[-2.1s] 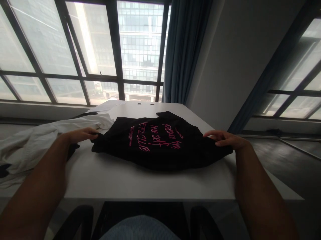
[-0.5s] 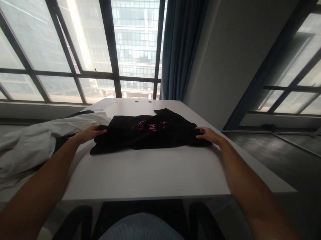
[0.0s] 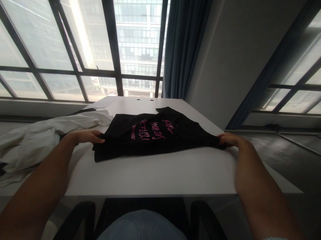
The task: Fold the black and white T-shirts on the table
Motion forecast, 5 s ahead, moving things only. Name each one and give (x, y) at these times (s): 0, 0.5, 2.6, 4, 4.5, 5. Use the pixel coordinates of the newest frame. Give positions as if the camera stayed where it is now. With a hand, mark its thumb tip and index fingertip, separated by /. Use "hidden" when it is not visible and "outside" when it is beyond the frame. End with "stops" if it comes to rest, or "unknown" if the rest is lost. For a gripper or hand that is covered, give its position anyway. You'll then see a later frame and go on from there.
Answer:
left hand: (105, 142)/(102, 145) (113, 133)/(110, 130) (124, 114)/(122, 112) (100, 137)/(96, 140) (106, 146)/(107, 140) (93, 143)/(91, 145)
right hand: (221, 142)/(215, 140) (205, 137)/(206, 134) (177, 119)/(179, 115) (213, 136)/(202, 134) (201, 141)/(201, 141) (209, 140)/(210, 136)

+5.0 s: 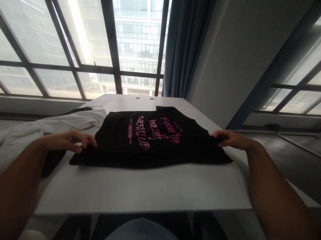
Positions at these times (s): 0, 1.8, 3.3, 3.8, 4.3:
black T-shirt with pink lettering: (153, 138) (152, 127) (152, 134) (150, 134) (147, 136)
left hand: (86, 150)/(84, 151) (99, 136)/(96, 125) (104, 133)/(101, 132) (106, 135)/(104, 132) (103, 131)/(101, 130)
right hand: (216, 146)/(216, 140) (205, 138)/(210, 137) (197, 135)/(199, 131) (191, 129)/(192, 125) (186, 126)/(188, 125)

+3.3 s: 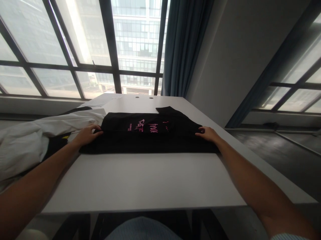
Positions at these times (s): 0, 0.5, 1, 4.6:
right hand: (196, 134)/(198, 129) (191, 127)/(191, 124) (185, 125)/(187, 124) (172, 136)/(170, 133)

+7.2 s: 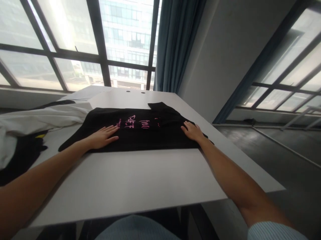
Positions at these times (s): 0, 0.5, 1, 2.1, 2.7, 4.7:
right hand: (181, 127)/(182, 123) (166, 125)/(165, 125) (162, 120)/(160, 120) (161, 122)/(158, 117) (165, 124)/(166, 120) unknown

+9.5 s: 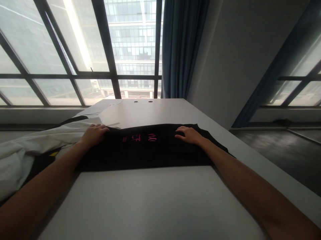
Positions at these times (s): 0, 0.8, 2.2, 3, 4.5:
black T-shirt with pink lettering: (148, 147) (147, 148) (149, 148) (148, 145) (155, 150)
left hand: (103, 135)/(109, 133) (96, 137)/(100, 135) (112, 143)/(114, 143) (171, 155)/(164, 151) (121, 129)/(120, 129)
right hand: (175, 137)/(174, 133) (200, 139)/(189, 134) (194, 137)/(189, 136) (199, 152)/(207, 154) (196, 127)/(199, 123)

